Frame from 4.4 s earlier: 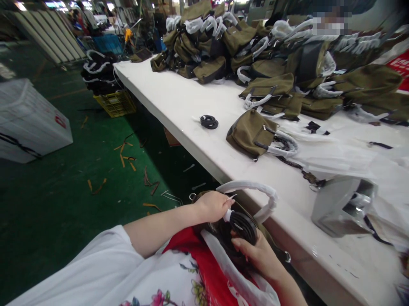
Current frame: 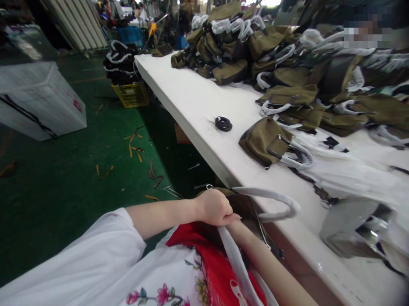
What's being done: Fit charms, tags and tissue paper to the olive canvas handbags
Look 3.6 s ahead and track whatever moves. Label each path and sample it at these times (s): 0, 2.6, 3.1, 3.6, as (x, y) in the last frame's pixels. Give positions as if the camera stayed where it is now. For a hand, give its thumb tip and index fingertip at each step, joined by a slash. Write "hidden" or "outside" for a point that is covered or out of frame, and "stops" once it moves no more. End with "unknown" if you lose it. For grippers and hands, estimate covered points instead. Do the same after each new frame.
olive canvas handbag with wrapped handles: (242, 225) (281, 235) (315, 214) (320, 221)
left hand: (238, 220)/(224, 217) (256, 197)/(262, 208) (276, 198)/(287, 190) unknown
right hand: (213, 220)/(210, 220) (351, 261)/(330, 268) (395, 216)/(369, 219) outside

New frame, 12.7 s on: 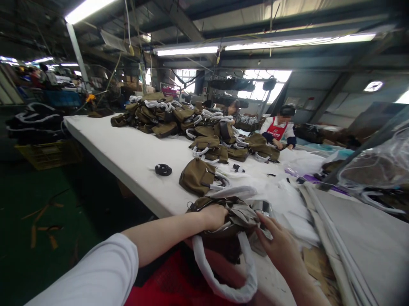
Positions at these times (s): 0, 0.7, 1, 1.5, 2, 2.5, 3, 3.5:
olive canvas handbag with wrapped handles: (225, 228) (221, 224) (215, 224) (217, 226) (219, 223) (218, 222) (219, 228) (221, 228)
right hand: (258, 227)/(256, 213) (239, 214)/(234, 217) (239, 205)/(241, 202) (249, 211)/(244, 206) (241, 209)/(238, 208) (237, 207)/(233, 209) (244, 215)/(244, 221) (249, 221)/(243, 216)

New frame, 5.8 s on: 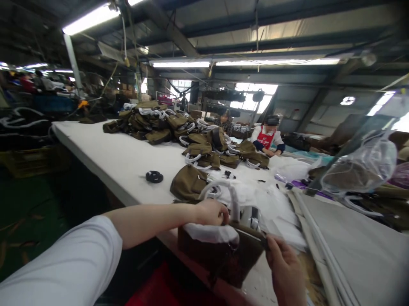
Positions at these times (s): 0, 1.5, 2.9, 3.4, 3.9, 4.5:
olive canvas handbag with wrapped handles: (219, 247) (209, 232) (206, 258) (207, 253) (208, 255) (201, 228)
left hand: (221, 220)/(227, 224) (216, 205)/(212, 205) (217, 207)/(209, 231) (234, 204)/(226, 222) (226, 196)/(224, 202) (214, 193)/(214, 198)

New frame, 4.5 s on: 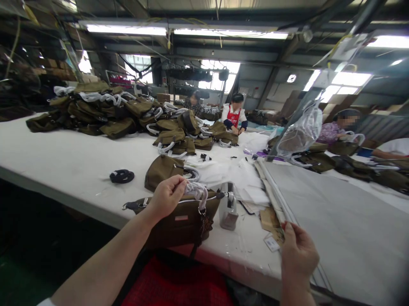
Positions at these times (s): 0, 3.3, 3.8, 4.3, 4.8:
olive canvas handbag with wrapped handles: (178, 221) (161, 228) (159, 231) (169, 228) (170, 227)
white tissue paper strip: hidden hidden (210, 173) (178, 227) (175, 222)
left hand: (187, 182)/(188, 187) (144, 192)/(152, 201) (147, 187)/(154, 195) (168, 178)/(163, 173) (169, 175)/(174, 183)

